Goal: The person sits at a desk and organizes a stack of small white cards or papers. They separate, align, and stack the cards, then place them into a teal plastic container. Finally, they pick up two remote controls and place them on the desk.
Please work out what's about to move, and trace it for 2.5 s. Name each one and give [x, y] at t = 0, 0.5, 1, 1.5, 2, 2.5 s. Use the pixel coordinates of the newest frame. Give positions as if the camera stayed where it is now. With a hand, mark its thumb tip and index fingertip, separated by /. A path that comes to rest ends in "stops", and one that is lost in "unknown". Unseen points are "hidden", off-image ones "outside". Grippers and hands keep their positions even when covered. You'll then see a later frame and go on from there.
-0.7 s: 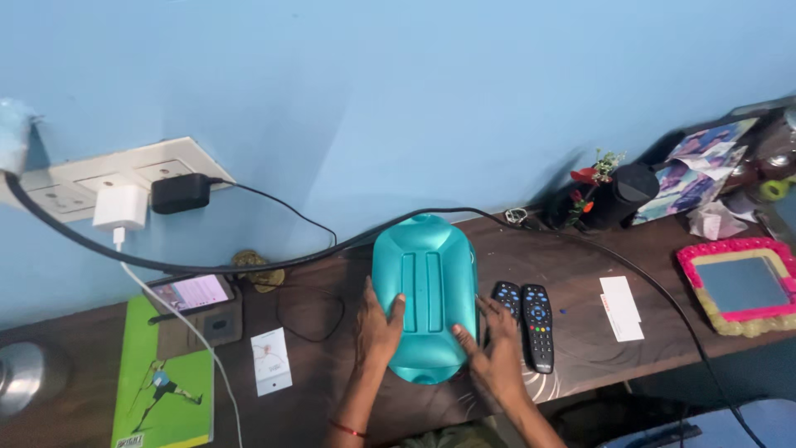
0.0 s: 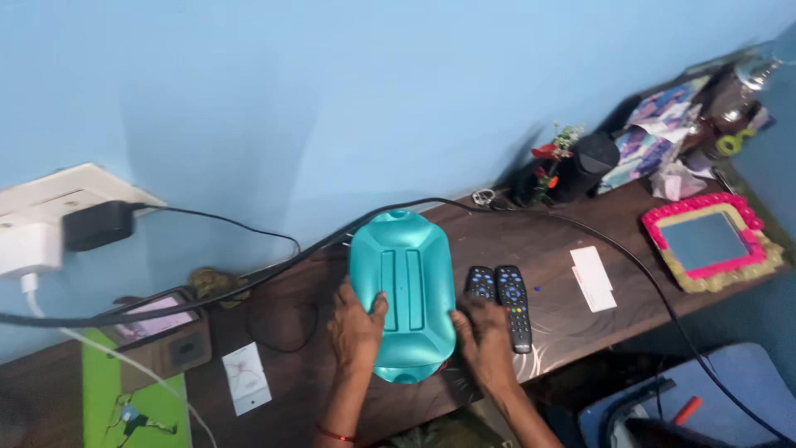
black remote control: [481, 305] [470, 308] [454, 294] [441, 289] stops
black remote control: [514, 309] [499, 301] [481, 288] [466, 284] stops
left hand: [384, 296]/[346, 278] [384, 310]/[344, 287] [380, 312]/[339, 294] [330, 260]/[317, 248] [344, 248]/[335, 244] [343, 255]/[326, 242]
right hand: [452, 316]/[465, 296] [457, 328]/[477, 290] [464, 323]/[462, 280] [435, 308]/[449, 281] [425, 306]/[444, 277] [432, 307]/[455, 272]

